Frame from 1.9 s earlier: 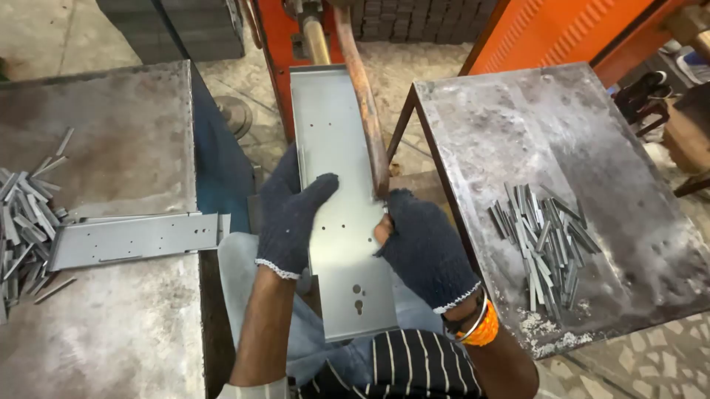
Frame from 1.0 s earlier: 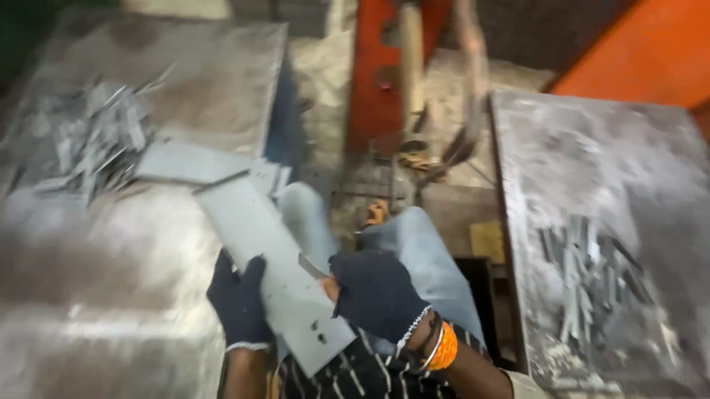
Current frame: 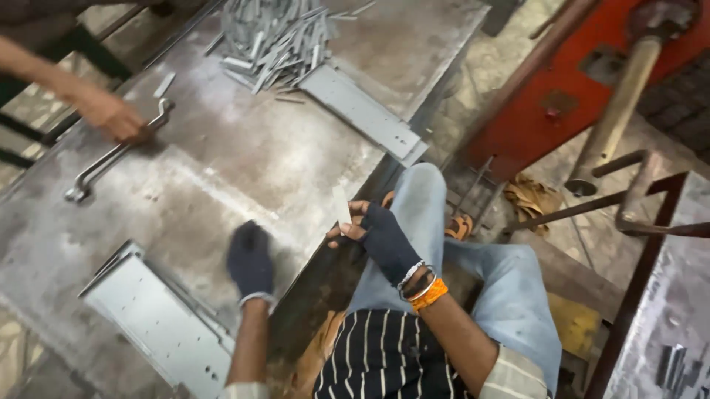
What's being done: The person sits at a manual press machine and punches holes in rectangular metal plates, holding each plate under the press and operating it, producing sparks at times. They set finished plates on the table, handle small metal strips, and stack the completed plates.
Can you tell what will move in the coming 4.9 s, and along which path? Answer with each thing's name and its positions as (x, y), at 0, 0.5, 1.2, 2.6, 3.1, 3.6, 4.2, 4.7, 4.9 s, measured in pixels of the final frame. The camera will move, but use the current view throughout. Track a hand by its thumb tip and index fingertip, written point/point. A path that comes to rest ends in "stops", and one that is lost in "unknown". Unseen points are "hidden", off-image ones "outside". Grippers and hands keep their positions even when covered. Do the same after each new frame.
grey perforated metal plate: (357, 111) (357, 111) (379, 175) (589, 348) (590, 341) (575, 331) (574, 322) (618, 324) (621, 324)
small flat metal spacer bar: (343, 211) (403, 195) (455, 202) (640, 352) (646, 352) hidden hidden (704, 335) outside
narrow grey metal strip: hidden hidden hidden hidden hidden hidden (653, 313) outside outside
left hand: (261, 233)/(254, 225) (369, 133)/(369, 147) (363, 176)/(372, 168) (593, 328)/(585, 327) (579, 333)/(577, 333) (564, 321)/(556, 310) (577, 311)/(561, 294) (655, 299)/(640, 250) (654, 296)/(640, 240)
right hand: (344, 224)/(340, 212) (403, 200)/(402, 201) (455, 209)/(448, 208) (639, 371)/(660, 385) (644, 361)/(649, 356) (642, 345)/(668, 337) (642, 338)/(656, 309) (685, 327)/(697, 354) (690, 326)/(703, 344)

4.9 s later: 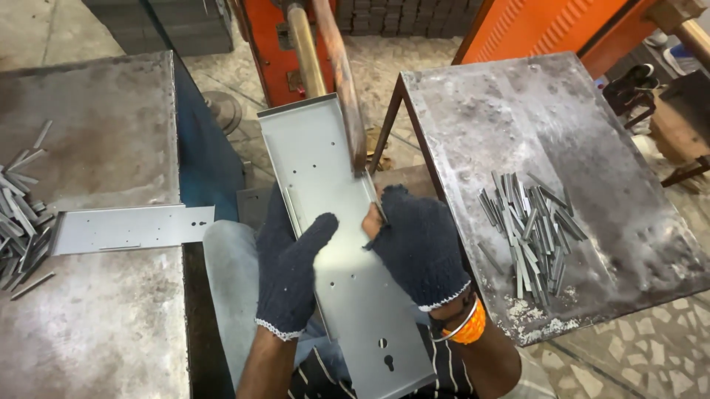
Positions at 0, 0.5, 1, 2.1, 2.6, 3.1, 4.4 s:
grey perforated metal plate: (344, 246) (345, 243) (322, 195) (297, 242) (173, 389) outside outside
small flat metal spacer bar: (380, 211) hidden hidden hidden (192, 317) outside (195, 260)
narrow grey metal strip: (369, 191) (373, 189) (352, 157) (322, 189) hidden hidden hidden
left hand: (329, 219)/(308, 180) (336, 217)/(317, 183) (309, 160)/(301, 122) (277, 217)/(271, 193) (128, 398)/(111, 387) outside (159, 245)/(154, 252)
right hand: (368, 215)/(382, 219) (365, 217)/(382, 220) (358, 204)/(369, 191) (318, 208)/(337, 208) (201, 317)/(202, 309) outside/(153, 397) (201, 261)/(203, 257)

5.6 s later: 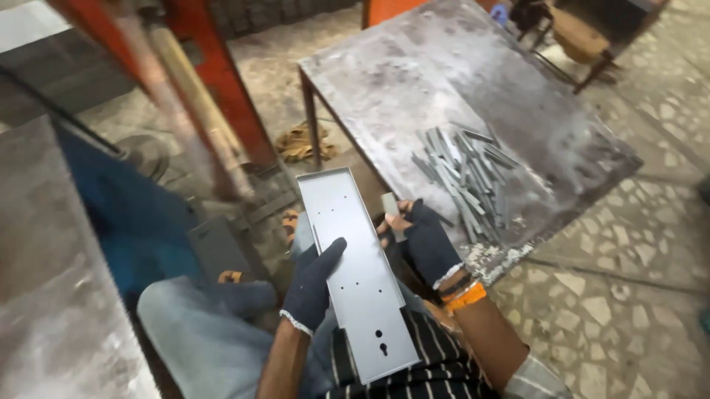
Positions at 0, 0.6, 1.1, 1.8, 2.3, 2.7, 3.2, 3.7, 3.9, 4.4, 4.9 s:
grey perforated metal plate: (355, 275) (373, 248) (369, 244) (355, 227) (356, 227) (353, 228) (304, 243) (212, 292) (211, 301) (215, 302) (166, 246)
small flat metal spacer bar: (393, 214) (415, 192) (427, 180) (370, 207) hidden hidden hidden hidden hidden hidden hidden
narrow grey metal strip: hidden hidden hidden hidden hidden (378, 194) (330, 193) (263, 214) (265, 221) (266, 212) (224, 178)
left hand: (336, 245)/(346, 238) (342, 224)/(353, 223) (344, 224)/(352, 223) (350, 227)/(353, 224) (351, 226)/(351, 217) (346, 225)/(341, 211) (308, 245)/(308, 236) (236, 269)/(242, 253) (236, 270)/(242, 256) (238, 263)/(238, 239) (183, 207)/(190, 191)
right hand: (390, 216)/(387, 220) (422, 182)/(434, 176) (427, 186)/(434, 181) (377, 216)/(379, 215) (384, 209)/(394, 193) (384, 215)/(379, 183) (342, 217)/(332, 187) (276, 242)/(274, 213) (272, 248)/(272, 225) (279, 235)/(294, 235) (259, 228)/(270, 217)

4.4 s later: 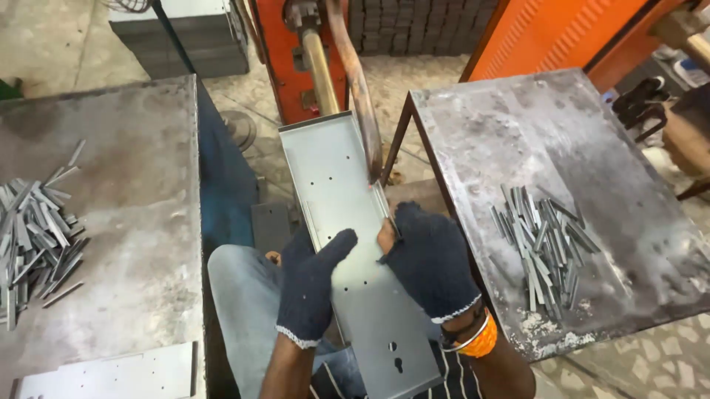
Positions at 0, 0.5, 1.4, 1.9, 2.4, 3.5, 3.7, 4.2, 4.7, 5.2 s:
grey perforated metal plate: (357, 257) (325, 201) (319, 239) outside outside outside outside outside hidden hidden
grey perforated metal plate: (106, 376) (106, 376) (106, 376) (106, 376) (106, 376) (104, 370) (103, 347) (177, 314) (347, 292) (396, 283)
small flat metal spacer bar: hidden hidden hidden (223, 322) outside (198, 372) (202, 363) (255, 296) (454, 240) (494, 266)
narrow grey metal strip: (380, 203) (356, 164) (357, 197) hidden hidden hidden hidden hidden hidden hidden
left hand: (346, 238)/(346, 219) (317, 177)/(321, 166) (318, 215)/(320, 203) (171, 355)/(170, 351) outside (136, 386)/(128, 332) (148, 344)/(97, 320) (141, 278)/(144, 266) (325, 246)/(332, 242) (380, 240)/(386, 236)
right hand: (385, 226)/(397, 230) (370, 214)/(381, 208) (361, 231)/(388, 239) (236, 330)/(252, 320) outside (202, 376)/(214, 371) (206, 368)/(216, 362) (258, 299)/(259, 296) (442, 248)/(460, 248) (495, 271)/(500, 271)

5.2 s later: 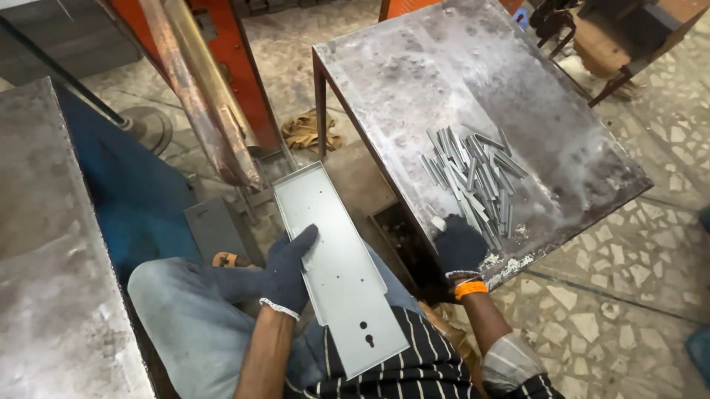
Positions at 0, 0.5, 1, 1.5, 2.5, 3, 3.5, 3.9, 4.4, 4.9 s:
grey perforated metal plate: (338, 269) (345, 267) (351, 259) (322, 265) (350, 268) (228, 307) (206, 301) (191, 291) (152, 226) (155, 251)
small flat metal spacer bar: (439, 224) (435, 236) (379, 209) (332, 237) (404, 232) (305, 230) (292, 224) hidden hidden hidden
narrow grey metal strip: hidden hidden hidden hidden (386, 208) (283, 208) (271, 206) (266, 206) (234, 163) (244, 180)
left hand: (310, 230)/(318, 223) (320, 230)/(321, 220) (330, 230)/(333, 225) (325, 245)/(323, 235) (349, 240)/(310, 199) (242, 246)/(176, 206) (227, 237)/(171, 194) (223, 234)/(178, 194) (182, 180)/(138, 130) (192, 197)/(155, 149)
right hand: (441, 229)/(446, 228) (431, 239)/(442, 231) (386, 221)/(401, 225) (340, 239)/(345, 237) (393, 228)/(387, 189) (294, 237)/(287, 199) (281, 232)/(298, 232) (275, 225)/(293, 228) (269, 210)/(270, 192) (277, 236)/(287, 229)

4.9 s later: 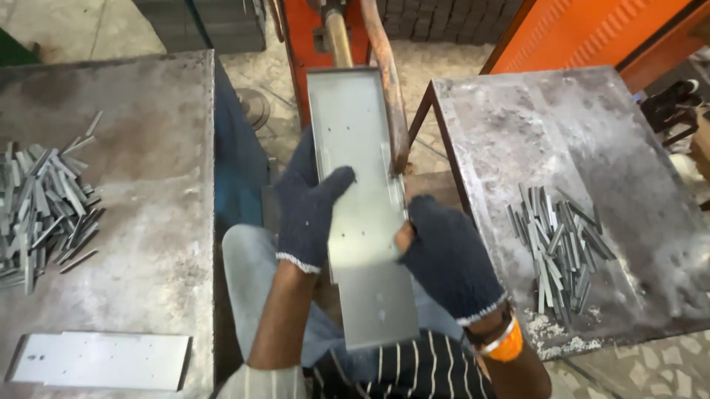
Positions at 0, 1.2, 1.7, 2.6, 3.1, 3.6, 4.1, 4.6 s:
grey perforated metal plate: (362, 208) outside outside outside outside hidden hidden hidden
grey perforated metal plate: (100, 360) (100, 360) (100, 360) (141, 323) (136, 270) (189, 220) (377, 265) (439, 263)
small flat metal spacer bar: hidden (220, 366) (233, 346) (254, 305) (270, 287) (458, 234) (538, 220) (479, 217)
left hand: (348, 174)/(326, 126) outside outside (176, 312)/(133, 284) (173, 279)/(109, 268) (187, 208)/(169, 238) (360, 234)/(358, 227) (417, 236)/(418, 231)
right hand: (404, 229)/(414, 226) (224, 367)/(230, 356) (236, 348)/(245, 340) (260, 306)/(266, 304) (275, 292)/(279, 290) (460, 238)/(460, 234) (527, 222)/(545, 224) (489, 229)/(498, 231)

